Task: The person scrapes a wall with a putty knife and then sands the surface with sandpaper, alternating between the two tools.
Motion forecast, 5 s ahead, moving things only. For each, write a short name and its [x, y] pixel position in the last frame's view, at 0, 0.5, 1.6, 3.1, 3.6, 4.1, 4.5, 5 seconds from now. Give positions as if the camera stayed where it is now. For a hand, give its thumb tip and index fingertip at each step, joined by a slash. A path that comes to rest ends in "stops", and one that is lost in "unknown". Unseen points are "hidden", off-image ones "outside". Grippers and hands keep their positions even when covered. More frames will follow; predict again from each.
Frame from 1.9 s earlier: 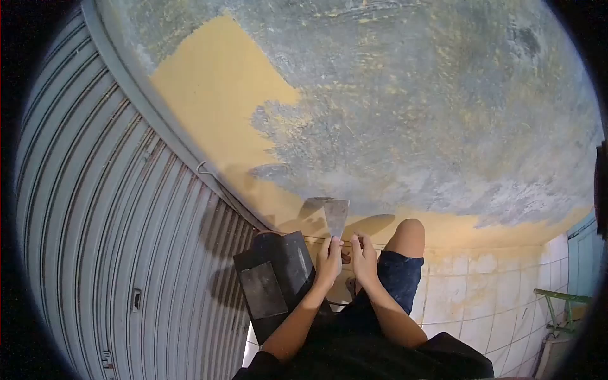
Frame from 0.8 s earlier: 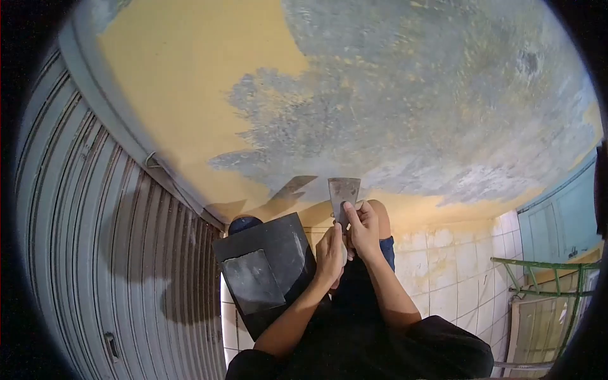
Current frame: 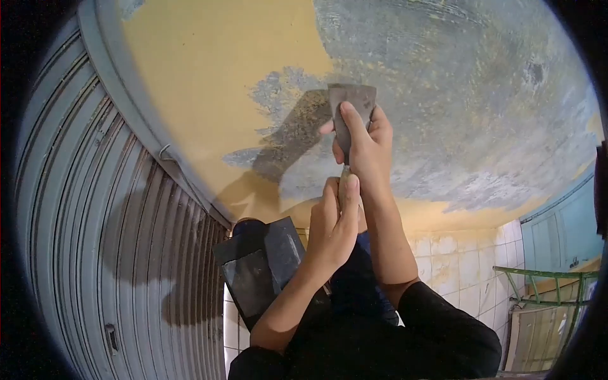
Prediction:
metal putty knife with pale handle: [347, 145] [341, 132] [340, 125] [340, 124] [340, 128] [334, 112] [341, 130] [337, 120]
left hand: [350, 179]/[356, 195] [346, 162]/[347, 177] [345, 159]/[344, 172] [340, 157]/[346, 174] [340, 164]/[345, 179] [333, 148]/[342, 165] [345, 166]/[348, 178] [340, 154]/[346, 168]
right hand: [347, 104]/[343, 108] [345, 90]/[342, 95] [344, 84]/[342, 91] [344, 84]/[342, 91] [343, 90]/[340, 94] [336, 72]/[336, 78] [343, 92]/[341, 96] [339, 80]/[338, 84]

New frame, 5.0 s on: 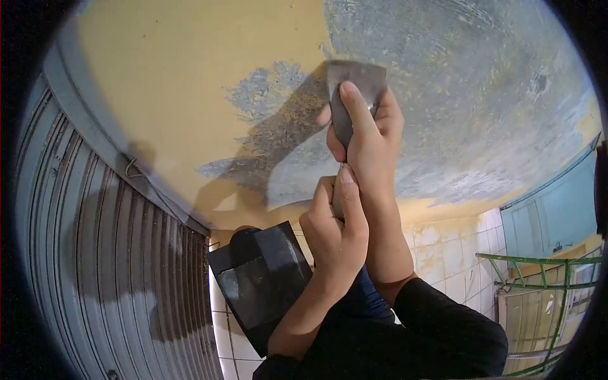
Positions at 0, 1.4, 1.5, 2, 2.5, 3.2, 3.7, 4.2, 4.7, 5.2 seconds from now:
metal putty knife with pale handle: [345, 133] [342, 128] [340, 114] [346, 145] [338, 117] [338, 113] [343, 147] [333, 112] [341, 148] [330, 113]
left hand: [349, 175]/[352, 189] [347, 170]/[354, 187] [343, 161]/[355, 176] [348, 185]/[354, 197] [339, 163]/[352, 176] [341, 160]/[353, 178] [346, 187]/[355, 201] [340, 155]/[351, 174] [346, 187]/[355, 200] [333, 153]/[350, 177]
right hand: [350, 83]/[346, 88] [347, 78]/[343, 83] [345, 60]/[341, 66] [350, 99]/[347, 104] [343, 64]/[340, 70] [338, 60]/[335, 66] [346, 104]/[343, 106] [336, 59]/[333, 65] [342, 106]/[339, 110] [329, 57]/[327, 63]

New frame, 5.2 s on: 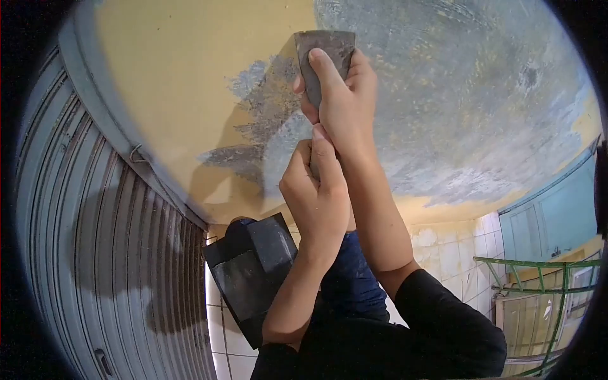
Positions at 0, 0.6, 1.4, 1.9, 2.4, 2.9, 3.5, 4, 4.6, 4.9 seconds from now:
metal putty knife with pale handle: [316, 97] [320, 109] [316, 109] [319, 131] [308, 95] [315, 122] [319, 138] [298, 85] [292, 83] [302, 120]
left hand: [318, 132]/[336, 157] [323, 145]/[336, 166] [321, 145]/[333, 167] [322, 164]/[335, 186] [312, 132]/[332, 158] [320, 156]/[332, 179] [322, 167]/[334, 188] [306, 127]/[323, 145] [300, 121]/[318, 150] [306, 155]/[322, 178]
right hand: [316, 50]/[315, 56] [318, 63]/[317, 67] [313, 58]/[314, 67] [317, 92]/[316, 96] [305, 52]/[304, 57] [313, 80]/[314, 84] [315, 97]/[316, 101] [297, 41]/[296, 47] [287, 43]/[289, 48] [301, 77]/[304, 83]

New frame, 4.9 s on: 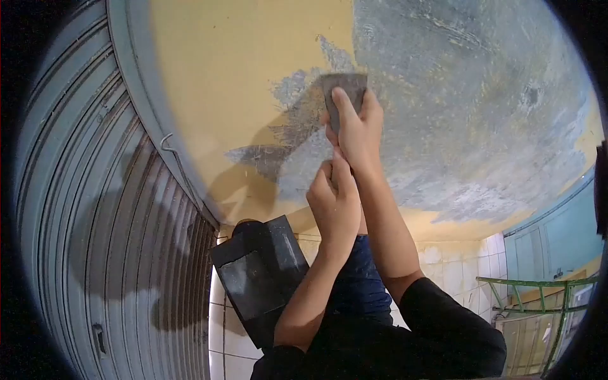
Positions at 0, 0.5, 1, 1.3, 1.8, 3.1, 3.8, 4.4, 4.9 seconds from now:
metal putty knife with pale handle: [335, 123] [339, 132] [334, 110] [331, 94] [326, 83] [332, 246] [326, 246] stops
left hand: [337, 153]/[347, 176] [345, 162]/[354, 181] [340, 141]/[350, 162] [336, 125]/[346, 150] [329, 115]/[341, 140] [435, 205]/[468, 265] [460, 202]/[532, 282] [420, 288]/[472, 300] [509, 338]/[468, 346]
right hand: [338, 88]/[339, 93] [341, 100]/[338, 104] [334, 75]/[334, 78] [335, 59]/[334, 63] [328, 45]/[327, 51] [326, 221]/[322, 219] [314, 228]/[314, 227] stops

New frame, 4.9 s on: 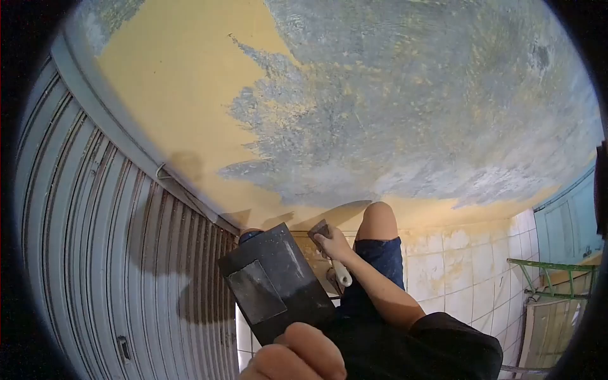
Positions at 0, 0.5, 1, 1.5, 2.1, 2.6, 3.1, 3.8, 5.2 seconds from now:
metal putty knife with pale handle: [331, 251] [331, 251] [336, 242] [317, 237] [320, 163] [313, 153] [312, 153] [308, 153] [306, 149]
left hand: outside [231, 325]/[272, 288] [304, 219]/[295, 214] [300, 216]/[302, 220] [289, 137]/[295, 144] [285, 129]/[294, 144] [283, 117]/[297, 135] [276, 115]/[289, 137] [278, 110]/[290, 135]
right hand: [315, 234]/[317, 233] [316, 232]/[316, 234] [328, 222]/[325, 220] [314, 244]/[312, 233] [337, 197]/[338, 176] [329, 184]/[328, 162] [321, 192]/[327, 165] [312, 191]/[320, 164] [316, 186]/[322, 158]

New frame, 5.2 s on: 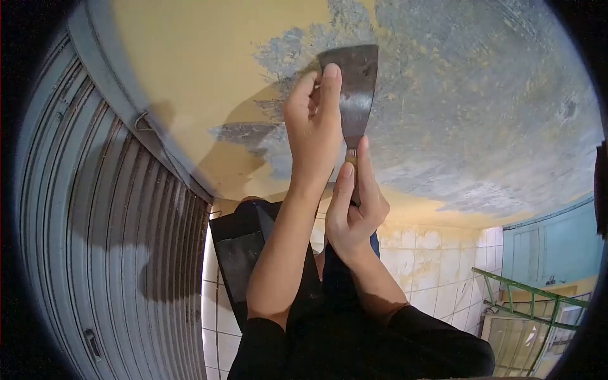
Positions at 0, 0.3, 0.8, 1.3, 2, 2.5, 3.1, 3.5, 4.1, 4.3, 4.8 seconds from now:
metal putty knife with pale handle: [353, 123] [350, 120] [348, 117] [353, 124] [355, 126] [308, 230] [297, 249] [334, 226] [308, 233] [315, 224] [321, 218]
dark sandpaper sheets: [246, 253] [246, 253] [246, 253] [246, 253] [246, 253] [268, 270] [273, 272] [300, 245] [291, 250] stops
left hand: [333, 67]/[335, 102] [331, 68]/[332, 102] [325, 60]/[325, 101] [331, 68]/[329, 106] [326, 110]/[323, 124] [258, 279]/[222, 270] [264, 272]/[251, 264] [294, 239]/[283, 225] [274, 232]/[280, 232] [277, 232]/[283, 233] [278, 235]/[281, 228]
right hand: [351, 169]/[368, 138] [350, 168]/[364, 138] [347, 164]/[361, 132] [350, 170]/[365, 139] [360, 170]/[370, 145] [324, 246]/[315, 243] [313, 262]/[310, 265] [322, 246]/[322, 245] [307, 261]/[306, 251] [310, 256]/[308, 247] [316, 252]/[310, 237]

